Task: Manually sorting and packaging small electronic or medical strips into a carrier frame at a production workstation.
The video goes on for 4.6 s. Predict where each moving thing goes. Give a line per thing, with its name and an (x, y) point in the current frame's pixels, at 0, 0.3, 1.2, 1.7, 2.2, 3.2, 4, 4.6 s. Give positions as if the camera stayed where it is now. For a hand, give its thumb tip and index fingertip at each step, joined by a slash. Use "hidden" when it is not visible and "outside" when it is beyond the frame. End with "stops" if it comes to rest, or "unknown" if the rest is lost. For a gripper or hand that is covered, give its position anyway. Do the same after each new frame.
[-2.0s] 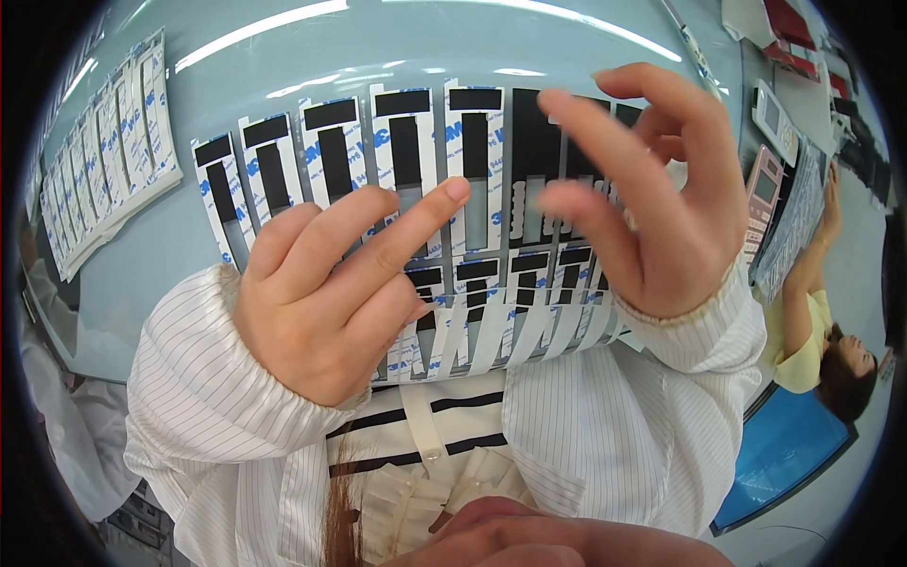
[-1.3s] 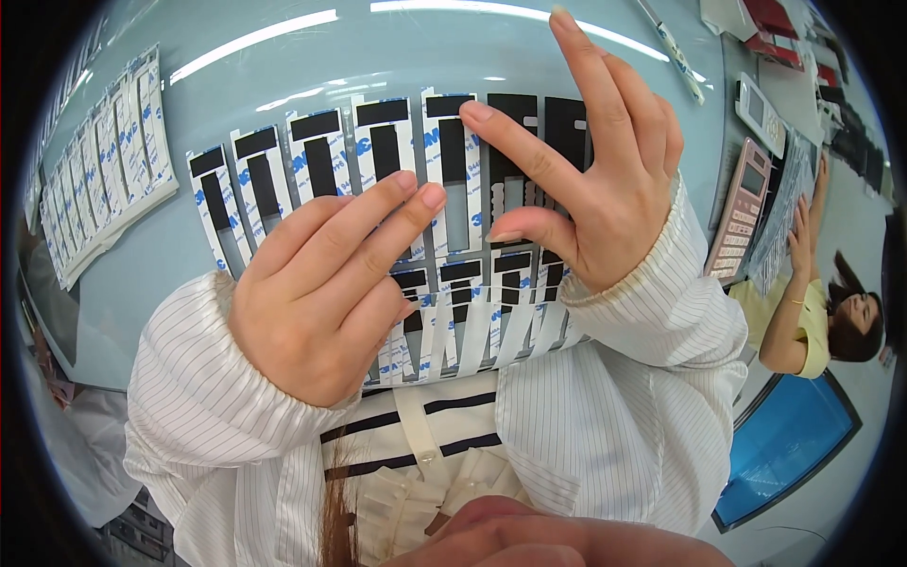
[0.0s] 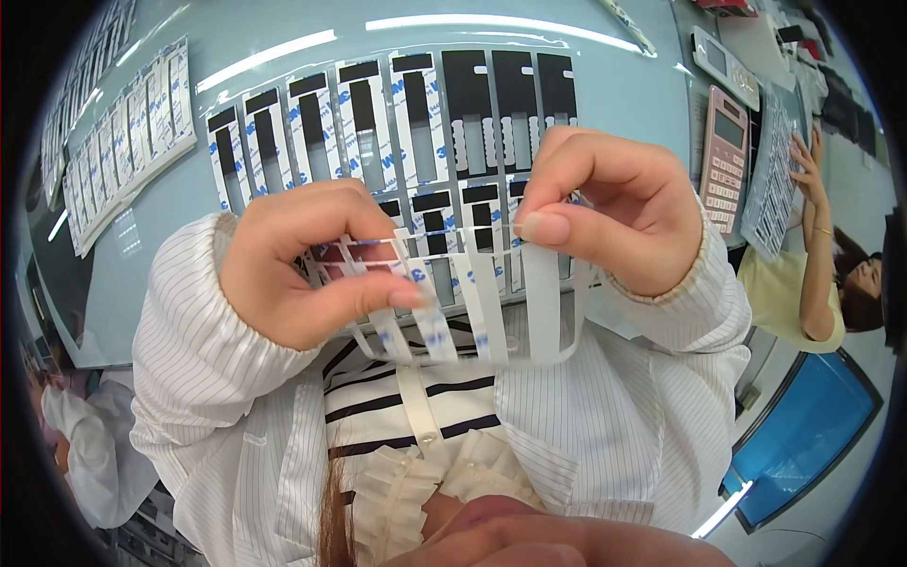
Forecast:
clear backing sheet with white adhesive strips: (461, 295) (471, 319) (464, 271) (503, 288) (486, 271) stops
white 3M adhesive frame: (456, 298) (471, 310) (464, 290) (599, 115) (466, 110) stops
left hand: (404, 296)/(379, 272) (438, 309)/(426, 279) (399, 213)/(392, 222) (428, 253)/(405, 254) (389, 252)/(388, 240) (396, 254)/(389, 242) (392, 258)/(385, 248) (395, 255)/(379, 251)
right hand: (524, 237)/(520, 231) (480, 274)/(463, 260) (523, 302)/(521, 287) (668, 100)/(652, 72) (493, 87)/(486, 74) (503, 82)/(493, 83) (505, 90)/(498, 86) (508, 90)/(501, 86)

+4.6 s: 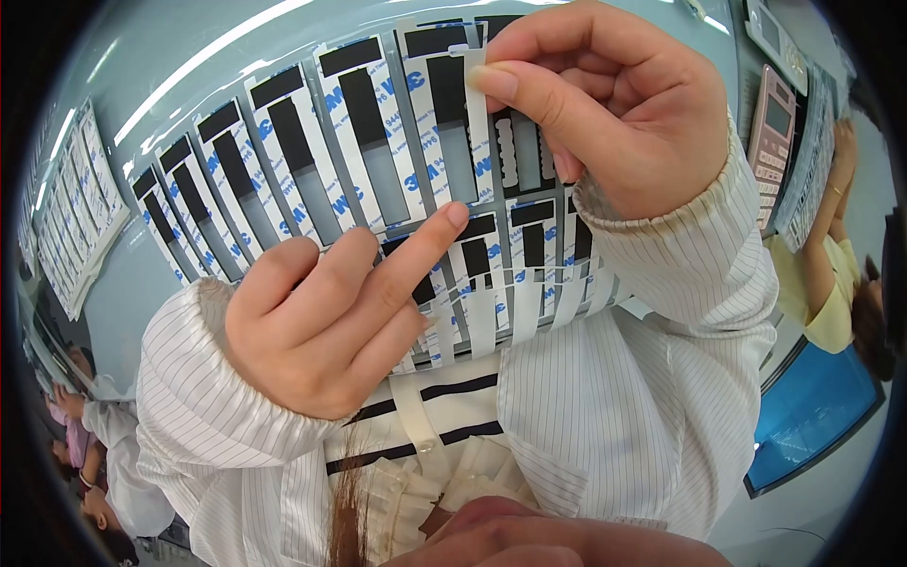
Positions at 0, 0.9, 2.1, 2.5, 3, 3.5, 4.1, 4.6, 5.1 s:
clear backing sheet with white adhesive strips: (489, 318) (489, 318) (489, 318) (489, 318) (489, 318) (506, 337) (497, 337) (523, 305) (557, 308)
white 3M adhesive frame: hidden hidden hidden hidden hidden (470, 355) (469, 357) (516, 383) (700, 148)
left hand: (378, 304)/(355, 315) (392, 304)/(376, 316) (384, 302)/(359, 309) (388, 302)/(365, 307) (384, 290)/(363, 295) (427, 355)/(414, 327) (415, 357)/(419, 318) (398, 292)/(402, 298) (429, 309)/(413, 311)
right hand: (503, 88)/(493, 79) (517, 91)/(502, 58) (503, 186)/(489, 72) (462, 207)/(435, 54) (521, 146)/(522, 5) (542, 315)/(532, 308) (510, 330)/(490, 301) (581, 354)/(581, 356) (774, 128)/(747, 70)

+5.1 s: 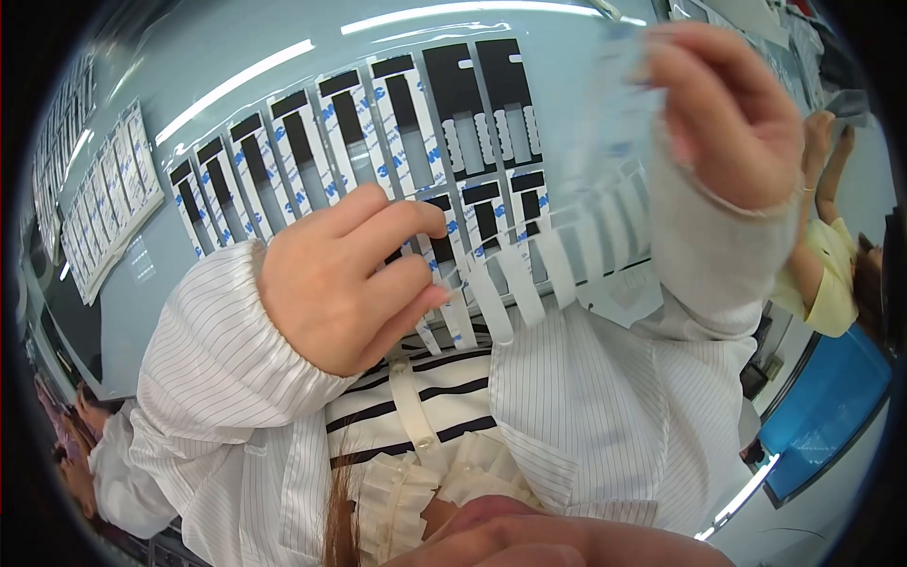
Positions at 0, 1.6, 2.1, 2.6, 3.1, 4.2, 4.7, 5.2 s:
clear backing sheet with white adhesive strips: (517, 283) (484, 272) stops
white 3M adhesive frame: (602, 113) (435, 117) (429, 120) (433, 118) (435, 113) (429, 123) stops
left hand: (401, 286)/(386, 282) (384, 282)/(357, 273) (396, 282)/(371, 261) (395, 285)/(353, 277) (381, 286)/(345, 277) (389, 283)/(350, 283) (386, 275)/(349, 275) (381, 286)/(356, 279)
right hand: (659, 74)/(629, 39) (468, 113)/(446, 93) (449, 71)/(431, 58) (449, 69)/(433, 58) (444, 80)/(424, 65) (463, 92)/(461, 78) (458, 89)/(464, 52) (488, 222)/(463, 141)

